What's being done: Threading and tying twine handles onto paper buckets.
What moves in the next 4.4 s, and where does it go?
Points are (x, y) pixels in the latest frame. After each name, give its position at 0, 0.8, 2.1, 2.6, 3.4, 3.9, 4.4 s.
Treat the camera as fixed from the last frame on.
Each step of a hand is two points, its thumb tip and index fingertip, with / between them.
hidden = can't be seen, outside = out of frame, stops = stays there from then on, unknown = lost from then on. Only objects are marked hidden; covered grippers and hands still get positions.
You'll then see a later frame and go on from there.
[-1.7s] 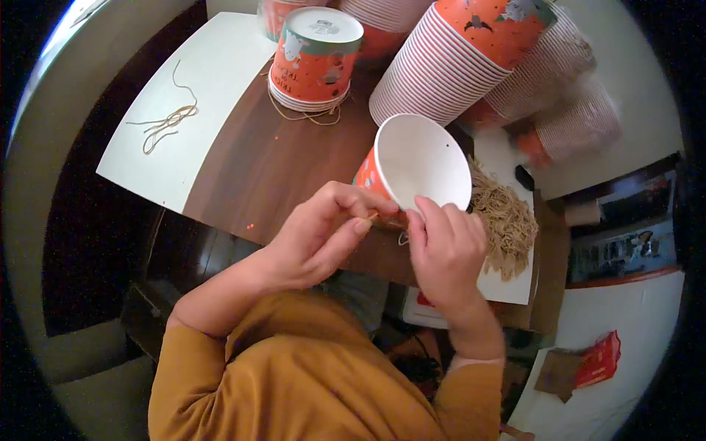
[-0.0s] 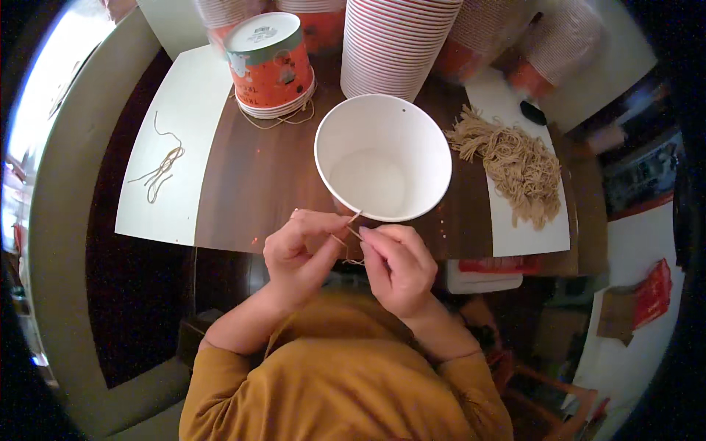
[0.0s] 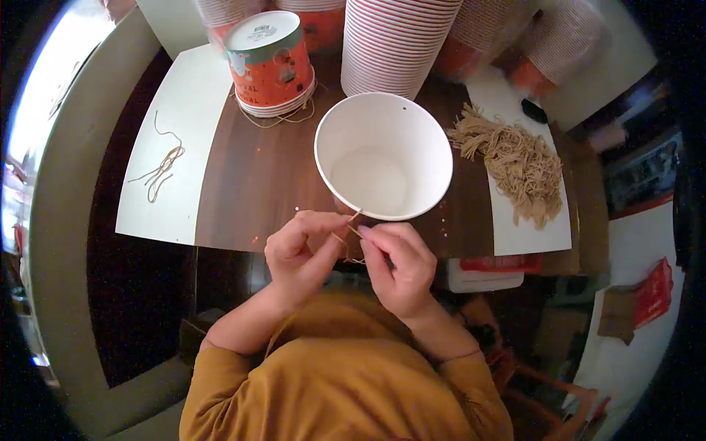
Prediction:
orange paper bucket with white interior: (383, 159) (300, 139) (316, 136) (313, 136) (312, 135) stops
piece of tan twine: (351, 230) (330, 228) (326, 227) (329, 226) (321, 227) (316, 223) (323, 231)
left hand: (338, 231)/(338, 220) (316, 210)/(313, 206) (319, 212)/(317, 204) (316, 212)/(316, 212) (311, 221)/(305, 218) (308, 230)/(302, 222) (324, 209)/(319, 195)
right hand: (365, 240)/(365, 226) (328, 205)/(320, 199) (334, 199)/(325, 200) (328, 201)/(323, 200) (325, 195)/(314, 196) (334, 187)/(327, 197) (331, 192)/(329, 194)

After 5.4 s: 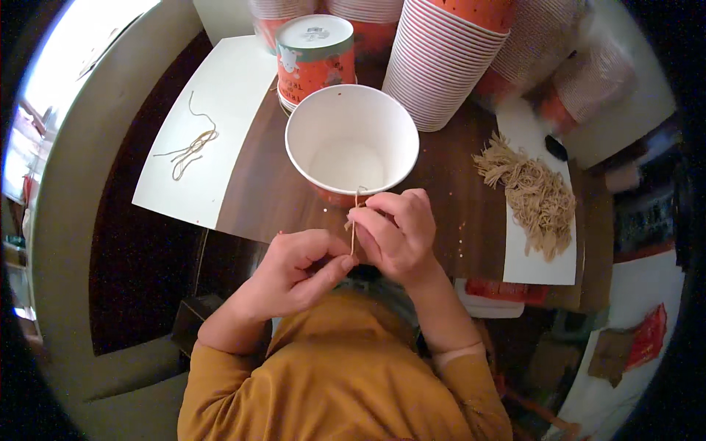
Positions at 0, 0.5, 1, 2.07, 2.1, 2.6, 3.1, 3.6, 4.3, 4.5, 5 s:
orange paper bucket with white interior: (351, 144) (351, 146) (351, 153) (302, 174) (302, 174) (338, 159) (342, 162) (327, 161) (341, 162) stops
piece of tan twine: (353, 237) (383, 256) (326, 226) (327, 182) (340, 185) (393, 182) (338, 137) (352, 180) (298, 161) (296, 160) (290, 161)
left hand: (345, 258)/(345, 258) (363, 323)/(367, 322) (274, 267)/(277, 266) (288, 132)/(290, 149) (283, 129)/(287, 147) (280, 166)/(283, 152) (276, 172)/(282, 158) (289, 172)/(283, 163) (271, 165)/(273, 156) (276, 167)/(278, 157) (275, 171)/(278, 159)
right hand: (359, 223)/(358, 209) (387, 201)/(382, 193) (439, 195)/(438, 171) (271, 132)/(275, 110) (272, 133)/(276, 119) (311, 142)/(320, 147) (314, 151)/(324, 154) (299, 146)/(304, 149) (303, 158)/(308, 161) (299, 158)/(305, 162) (295, 159)/(301, 164)

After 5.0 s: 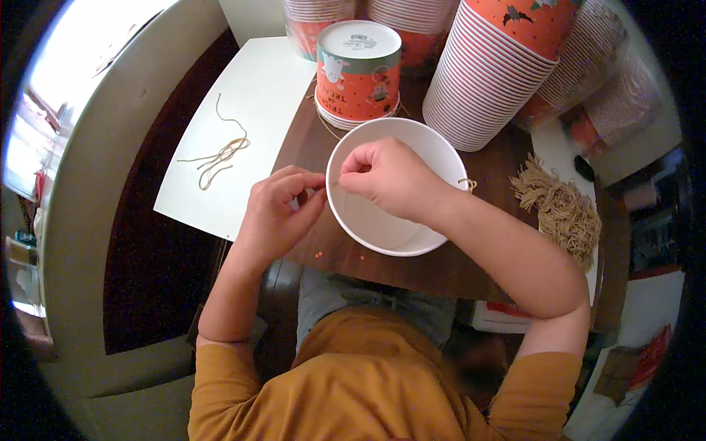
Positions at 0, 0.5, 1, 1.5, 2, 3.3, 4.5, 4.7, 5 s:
orange paper bucket with white interior: (394, 190) (395, 189) (398, 189) (401, 190) (399, 193) (394, 198) (417, 233) (418, 231) (427, 233)
piece of tan twine: (338, 183) (338, 183) (339, 186) (340, 190) (334, 191) (345, 200) (366, 238) (374, 236) (383, 237)
left hand: (322, 192)/(325, 180) (322, 193)/(325, 181) (324, 195)/(327, 183) (326, 194)/(331, 185) (298, 191)/(298, 192) (320, 167)/(318, 130) (362, 233)/(371, 234) (366, 231)/(371, 235) (372, 240)/(379, 237)
right hand: (344, 181)/(349, 186) (344, 182)/(346, 188) (341, 185)/(342, 190) (345, 190)/(348, 196) (356, 194)/(351, 186) (335, 173)/(334, 178) (347, 223)/(365, 214) (358, 206)/(367, 204) (342, 211)/(340, 208)

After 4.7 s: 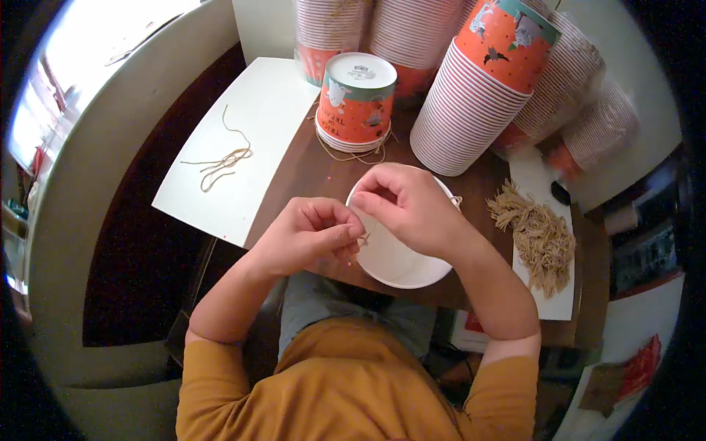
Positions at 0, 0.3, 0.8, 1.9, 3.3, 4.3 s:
orange paper bucket with white interior: (402, 232) (410, 232) (411, 219) (421, 191) (373, 179) (367, 182)
piece of tan twine: (364, 234) (372, 234) (374, 233) (392, 232) (378, 208) (362, 211)
left hand: (358, 229)/(361, 234) (362, 237)/(369, 236) (363, 230)/(369, 236) (383, 245)/(380, 238) (368, 251)/(371, 243) (351, 259)/(351, 252)
right hand: (353, 207)/(359, 207) (341, 206)/(339, 205) (379, 248)/(387, 237) (395, 251)/(395, 234) (387, 235)/(376, 233) (389, 237)/(381, 238)

